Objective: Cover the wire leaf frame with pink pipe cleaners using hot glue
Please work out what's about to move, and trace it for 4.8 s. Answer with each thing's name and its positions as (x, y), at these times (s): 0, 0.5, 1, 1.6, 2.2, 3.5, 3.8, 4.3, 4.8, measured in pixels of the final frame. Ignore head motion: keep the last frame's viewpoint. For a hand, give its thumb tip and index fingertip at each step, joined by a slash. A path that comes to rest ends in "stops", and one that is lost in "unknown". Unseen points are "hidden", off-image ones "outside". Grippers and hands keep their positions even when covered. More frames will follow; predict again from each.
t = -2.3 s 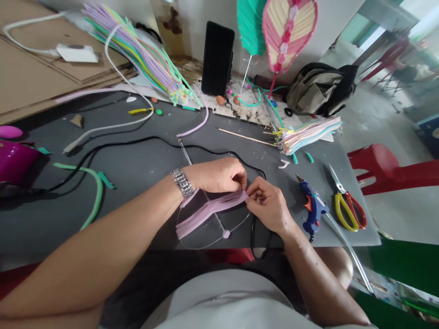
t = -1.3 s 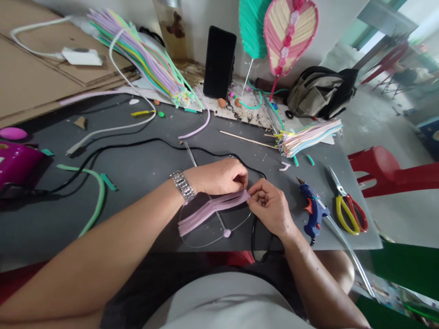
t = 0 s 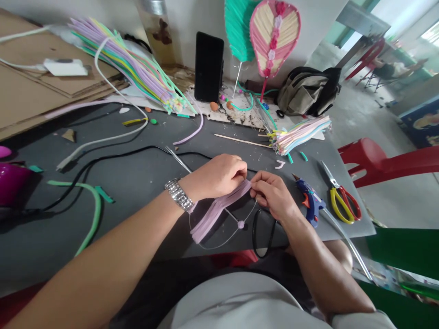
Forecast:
left hand: (238, 176)/(241, 182) (239, 176)/(241, 184) (238, 175)/(239, 182) (239, 177)/(240, 184) (243, 179)/(241, 185) stops
right hand: (251, 185)/(253, 186) (253, 187)/(254, 188) (251, 185)/(251, 187) (253, 187)/(254, 192) (252, 186)/(252, 191) (254, 190)/(255, 195) (252, 187)/(254, 192) (253, 189)/(254, 184) (254, 191)/(256, 186)

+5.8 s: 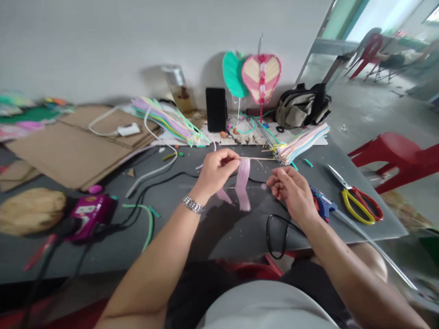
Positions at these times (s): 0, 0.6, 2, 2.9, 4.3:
wire leaf frame with pink pipe cleaner strips: (241, 187) (248, 179) (240, 210) (237, 214) (234, 219)
left hand: (239, 163)/(240, 165) (227, 169)/(227, 173) (253, 182)/(259, 176) (244, 187)/(251, 187) (242, 189)/(246, 193)
right hand: (274, 172)/(271, 179) (277, 186)/(276, 190) (258, 194)/(257, 188) (252, 193)/(254, 198) (248, 196)/(251, 200)

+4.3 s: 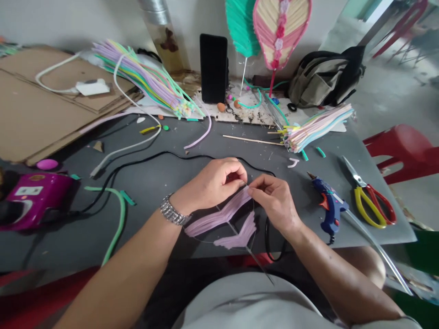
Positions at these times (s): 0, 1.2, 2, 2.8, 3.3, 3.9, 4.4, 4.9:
wire leaf frame with pink pipe cleaner strips: (227, 218) (229, 217) (230, 218) (230, 220) (230, 213) (229, 218) (232, 206) (245, 192)
left hand: (240, 180)/(244, 186) (239, 178)/(241, 183) (240, 178)/(243, 182) (241, 181)/(245, 187) (237, 174)/(240, 180) (239, 178)/(242, 184) (239, 158)/(242, 164) (234, 165)/(237, 161)
right hand: (247, 190)/(250, 194) (249, 191)/(252, 198) (247, 186)/(252, 193) (246, 187)/(250, 194) (252, 191)/(255, 199) (249, 191)/(253, 199) (251, 181)/(256, 188) (278, 179)/(273, 172)

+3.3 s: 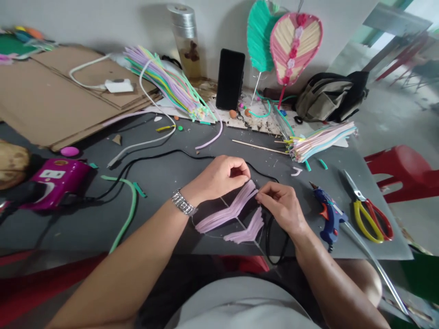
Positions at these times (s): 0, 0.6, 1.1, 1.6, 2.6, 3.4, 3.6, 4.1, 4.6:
wire leaf frame with pink pipe cleaner strips: (235, 213) (234, 218) (238, 206) (251, 195) (259, 198) (267, 224) (266, 225) (265, 228) (255, 213)
left hand: (245, 177)/(247, 183) (247, 181)/(249, 187) (250, 162)/(251, 168) (244, 169)/(246, 165) (259, 193)/(273, 174) (268, 212)/(280, 201) (267, 213)/(279, 202) (265, 214)/(277, 208) (221, 210)/(219, 191)
right hand: (257, 194)/(259, 203) (255, 195)/(258, 202) (258, 184)/(262, 192) (283, 185)/(279, 178) (277, 200)/(278, 196) (279, 234)/(283, 229) (278, 234)/(281, 229) (275, 231)/(276, 231) (280, 218)/(282, 214)

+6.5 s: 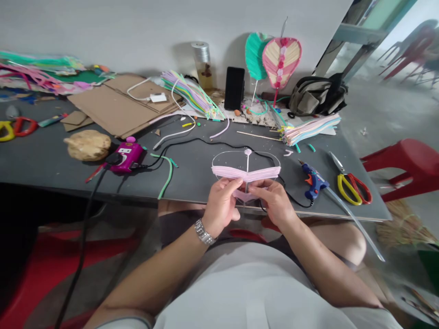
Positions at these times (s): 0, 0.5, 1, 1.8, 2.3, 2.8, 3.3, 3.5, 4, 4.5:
left hand: (246, 177)/(242, 181) (243, 176)/(237, 183) (246, 179)/(241, 184) (251, 183)/(247, 185) (252, 182)/(250, 189) (255, 184)/(252, 189) (254, 180)/(253, 187) (255, 180)/(254, 185) (254, 182)/(252, 188) (255, 176)/(252, 185)

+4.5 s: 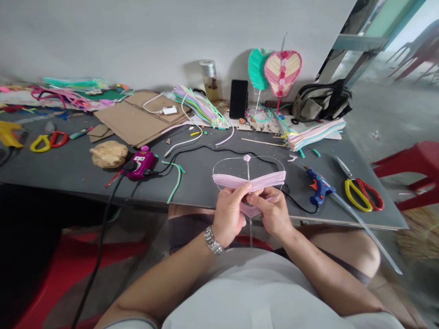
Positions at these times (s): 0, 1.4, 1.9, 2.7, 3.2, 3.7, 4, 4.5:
wire leaf frame with pink pipe cleaner strips: (249, 186) (246, 183) (248, 180) (252, 182) (252, 182) (252, 182) (247, 176) (249, 166)
left hand: (256, 181)/(255, 190) (249, 178)/(251, 187) (249, 183)/(246, 189) (218, 169)/(219, 175) (228, 171)/(225, 180) (235, 172)/(235, 174) (233, 167)/(229, 168) (235, 158)/(237, 155)
right hand: (247, 197)/(252, 202) (245, 193)/(249, 196) (245, 196)/(249, 196) (250, 196)/(255, 198) (250, 196)/(255, 199) (250, 197)/(255, 199) (260, 186)/(262, 183) (303, 142)/(301, 144)

